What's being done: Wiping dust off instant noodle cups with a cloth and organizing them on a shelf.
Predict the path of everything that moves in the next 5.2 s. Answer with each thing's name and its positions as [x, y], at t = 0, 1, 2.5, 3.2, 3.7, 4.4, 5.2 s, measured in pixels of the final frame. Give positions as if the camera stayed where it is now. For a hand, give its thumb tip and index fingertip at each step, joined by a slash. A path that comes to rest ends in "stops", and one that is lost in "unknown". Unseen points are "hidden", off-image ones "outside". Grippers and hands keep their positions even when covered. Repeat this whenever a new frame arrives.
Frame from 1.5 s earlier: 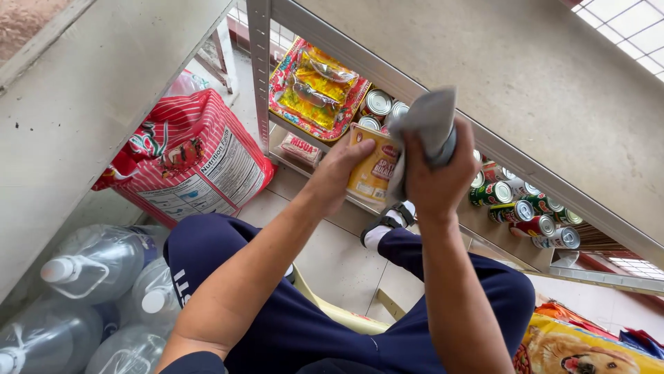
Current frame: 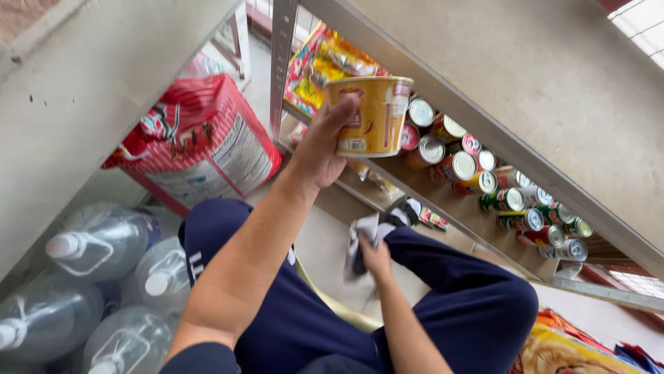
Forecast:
yellow instant noodle cup: [370, 116] [375, 176] [397, 150] [382, 180] [395, 133] [401, 167] [346, 100]
gray wiping cloth: [362, 244] [419, 177] [460, 154] [436, 170] [378, 262] [436, 108] [363, 264]
left hand: [359, 99]/[368, 96] [399, 152]/[398, 152] [374, 118]/[399, 125] [399, 152]/[402, 150] [404, 177]/[387, 96] [396, 203]/[400, 128] [336, 102]/[343, 93]
right hand: [359, 238]/[363, 242] [401, 165]/[449, 146] [403, 179]/[459, 148] [419, 170]/[458, 146] [380, 246]/[386, 248] [443, 133]/[454, 92] [369, 262]/[368, 244]

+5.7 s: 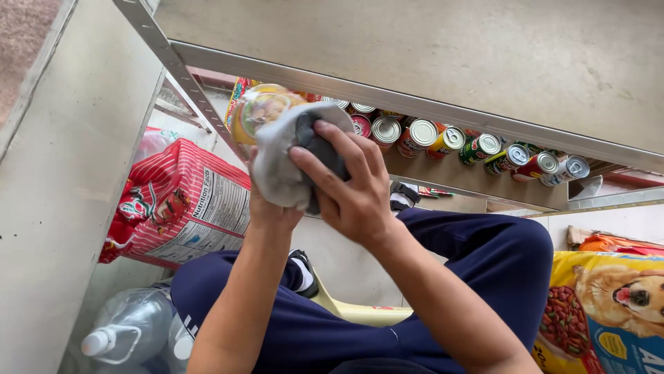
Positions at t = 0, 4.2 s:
yellow instant noodle cup: [262, 116] outside
gray wiping cloth: [298, 156] [398, 245]
left hand: [247, 150]/[281, 133] [242, 24]/outside
right hand: [323, 168]/[304, 148] [405, 243]/[390, 240]

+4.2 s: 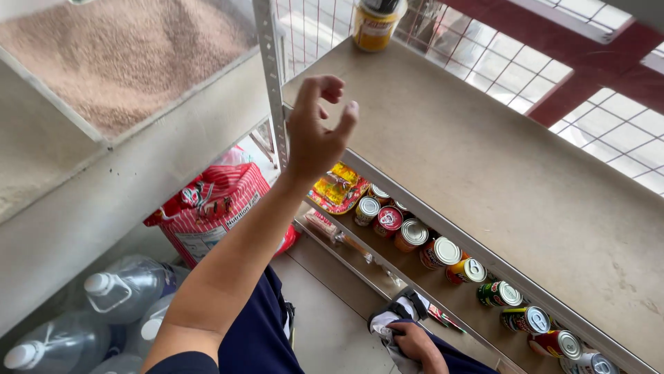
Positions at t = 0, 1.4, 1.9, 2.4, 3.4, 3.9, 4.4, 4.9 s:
gray wiping cloth: [392, 338] hidden hidden [386, 355] [351, 207] [362, 210] [395, 221] [335, 297]
white instant noodle cup with dark label: [381, 5] outside outside [345, 177] [327, 220] [328, 226] [338, 230] [331, 206]
left hand: [349, 104]/[341, 85] [403, 46]/outside [391, 35]/outside [327, 166]/[343, 142] [328, 192]/[347, 193] [326, 189]/[346, 198] [319, 192]/[348, 202] [304, 181]/[328, 186]

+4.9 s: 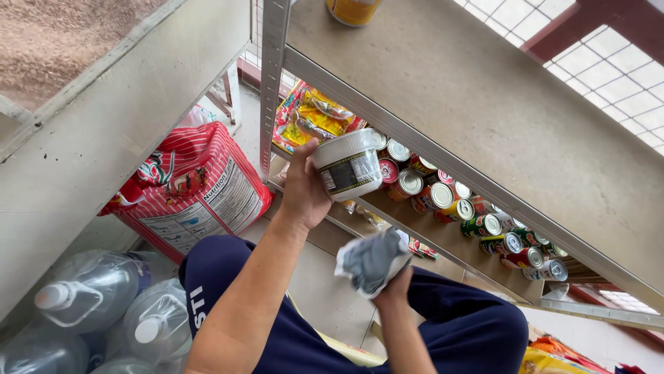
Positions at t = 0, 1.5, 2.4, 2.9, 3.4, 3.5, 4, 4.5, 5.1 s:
gray wiping cloth: [372, 261] [381, 219] [361, 201] [375, 215] [344, 292] [346, 305] [383, 207] [386, 214] [351, 278]
white instant noodle cup with dark label: [348, 165] [340, 174] [337, 176] [349, 203] [346, 174] [350, 172] [359, 194] [363, 204] [357, 187]
left hand: [308, 140]/[335, 142] [338, 157]/[342, 147] [349, 163]/[351, 148] [356, 170]/[371, 163] [315, 144]/[345, 148] [325, 147]/[350, 148] [370, 177]/[374, 166] [360, 170]/[371, 169] [335, 161]/[354, 160]
right hand: [372, 230]/[396, 209] [394, 205]/[392, 198] [367, 196]/[376, 170] [361, 211]/[389, 181] [358, 272]/[344, 274] [363, 278]/[346, 282] [352, 223]/[402, 174] [346, 234]/[404, 173] [377, 256]/[358, 259]

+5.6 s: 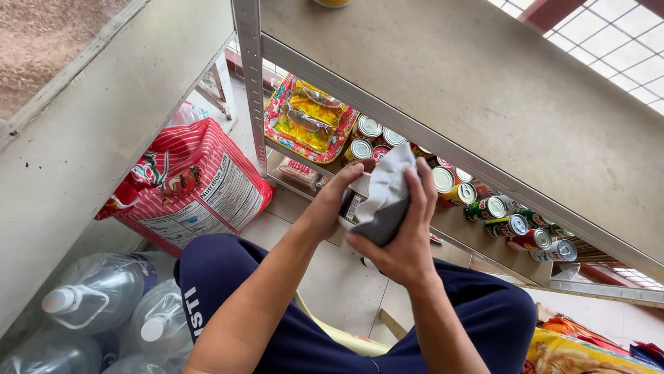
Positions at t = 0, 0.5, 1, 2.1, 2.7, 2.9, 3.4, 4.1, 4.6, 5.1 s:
gray wiping cloth: [386, 197] [385, 200] [391, 244] [403, 191] [377, 191] [407, 174] [358, 271] [402, 177] [423, 177] [366, 249]
white instant noodle cup with dark label: [356, 203] [359, 185] [369, 216] [348, 183] [350, 191] [364, 193] [353, 167] [357, 191] [366, 198] [363, 185]
left hand: [362, 167]/[377, 160] [384, 184]/[373, 168] [378, 174]/[370, 168] [305, 129]/[362, 149] [331, 141]/[369, 158] [344, 149]/[373, 161] [334, 148]/[352, 144] [368, 163]/[376, 156] [366, 170]/[369, 158] [345, 152]/[358, 142]
right hand: [352, 235]/[413, 173] [355, 211]/[391, 178] [396, 233]/[390, 229] [370, 233]/[419, 182] [343, 214]/[390, 142] [420, 160]/[413, 162] [376, 247]/[364, 251] [389, 163]/[400, 168] [435, 165]/[419, 165] [384, 221]/[379, 228]

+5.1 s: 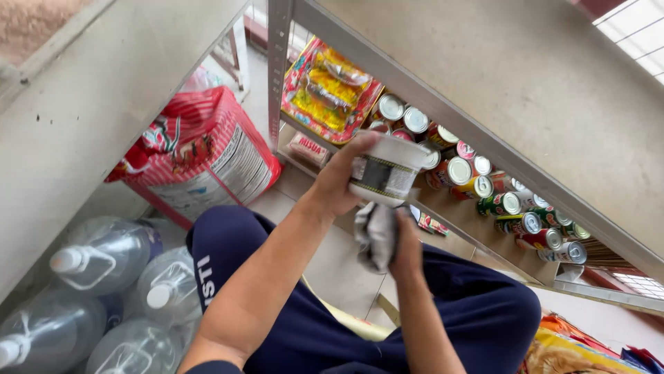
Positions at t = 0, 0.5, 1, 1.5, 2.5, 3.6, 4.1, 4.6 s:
gray wiping cloth: [377, 235] [418, 182] [440, 169] [379, 246] [417, 198] [432, 183] [470, 190] [399, 254]
white instant noodle cup with dark label: [387, 169] [383, 174] [390, 180] [384, 164] [380, 187] [394, 198] [398, 204] [396, 176]
left hand: [372, 133]/[384, 124] [410, 159]/[402, 146] [404, 157]/[395, 138] [367, 139]/[382, 136] [398, 155]/[395, 152] [408, 158]/[405, 164] [402, 160]/[406, 165] [386, 152]/[399, 146]
right hand: [397, 209]/[391, 215] [416, 160]/[425, 153] [462, 147]/[443, 167] [401, 227]/[387, 227] [407, 165]/[421, 173] [417, 177]/[431, 174] [497, 184]/[475, 193] [440, 227]/[426, 221]

